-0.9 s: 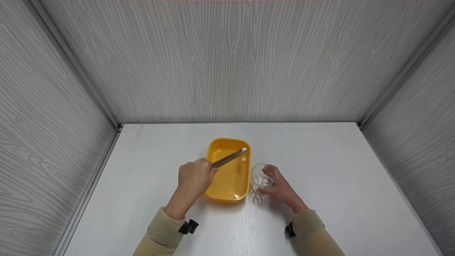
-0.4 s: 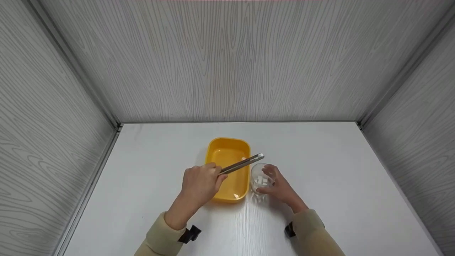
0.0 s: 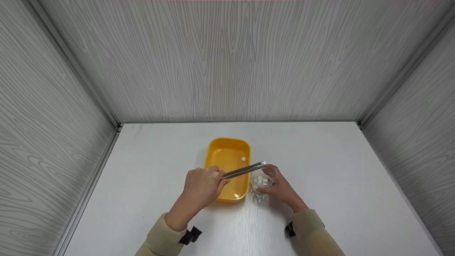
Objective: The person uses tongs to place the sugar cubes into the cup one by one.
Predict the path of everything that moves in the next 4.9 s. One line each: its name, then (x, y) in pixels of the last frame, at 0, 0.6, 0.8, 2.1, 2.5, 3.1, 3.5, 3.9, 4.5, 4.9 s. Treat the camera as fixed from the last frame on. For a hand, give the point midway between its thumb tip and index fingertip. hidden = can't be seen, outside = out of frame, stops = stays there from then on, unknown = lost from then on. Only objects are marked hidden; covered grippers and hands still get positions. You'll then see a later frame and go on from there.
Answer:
metal tongs: (240, 172) (234, 167) (227, 165) (224, 165) (227, 165) (229, 163) (228, 163) (227, 164) (220, 162) (221, 165)
left hand: (222, 177) (216, 175) (212, 172) (213, 170) (217, 168) (218, 167) (218, 167) (217, 166) (208, 166) (208, 170)

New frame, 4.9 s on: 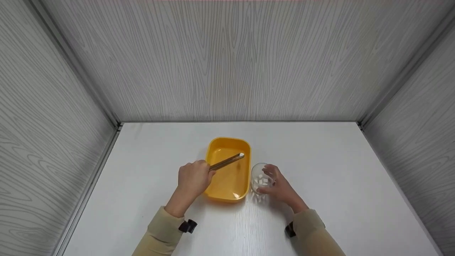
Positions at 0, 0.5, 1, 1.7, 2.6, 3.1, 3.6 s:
metal tongs: (222, 164) (233, 167) (239, 175) (234, 169) (199, 148) (184, 156) (182, 164)
white sugar cube: (242, 154) (257, 157) (266, 167) hidden hidden hidden hidden
left hand: (208, 169) (216, 174) (222, 180) (218, 174) (187, 159) (174, 166) (173, 173)

